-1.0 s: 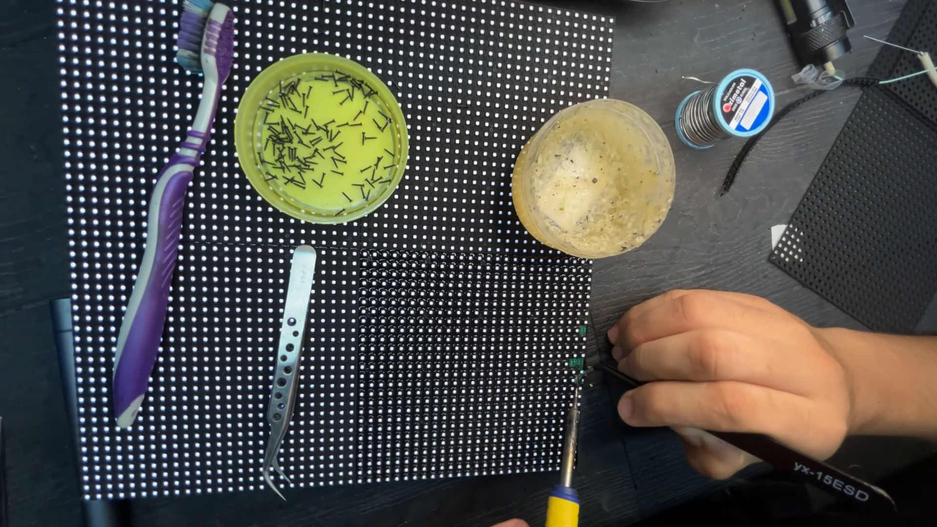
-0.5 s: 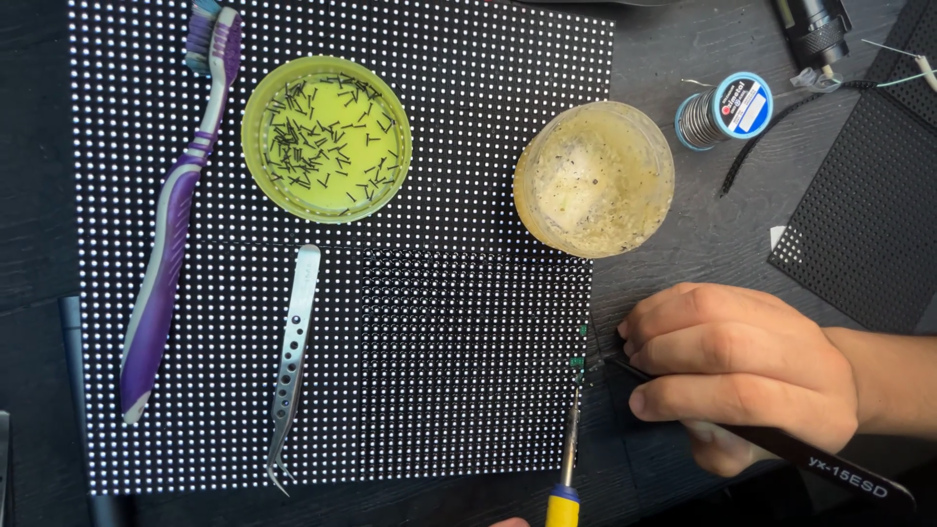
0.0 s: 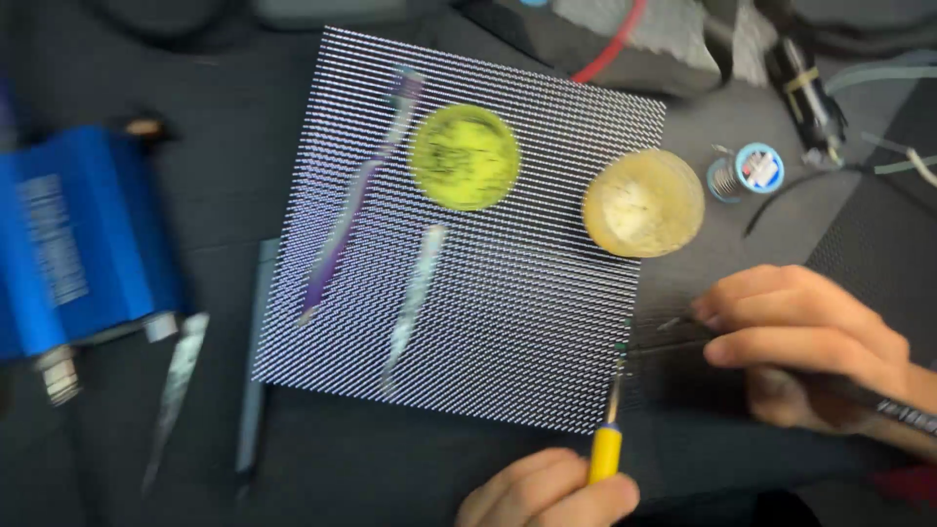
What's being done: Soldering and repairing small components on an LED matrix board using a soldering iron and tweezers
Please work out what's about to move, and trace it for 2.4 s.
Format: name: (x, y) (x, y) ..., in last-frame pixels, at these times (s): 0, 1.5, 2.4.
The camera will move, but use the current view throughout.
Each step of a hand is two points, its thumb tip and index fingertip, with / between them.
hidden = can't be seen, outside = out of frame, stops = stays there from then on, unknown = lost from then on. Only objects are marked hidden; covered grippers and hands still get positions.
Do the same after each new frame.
yellow and blue soldering iron: (605, 451) outside outside
black ESD tweezers: (827, 381) hidden (860, 513)
left hand: (605, 481)/(633, 482) outside outside
right hand: (757, 374)/(719, 342) outside (716, 476)/(715, 446)

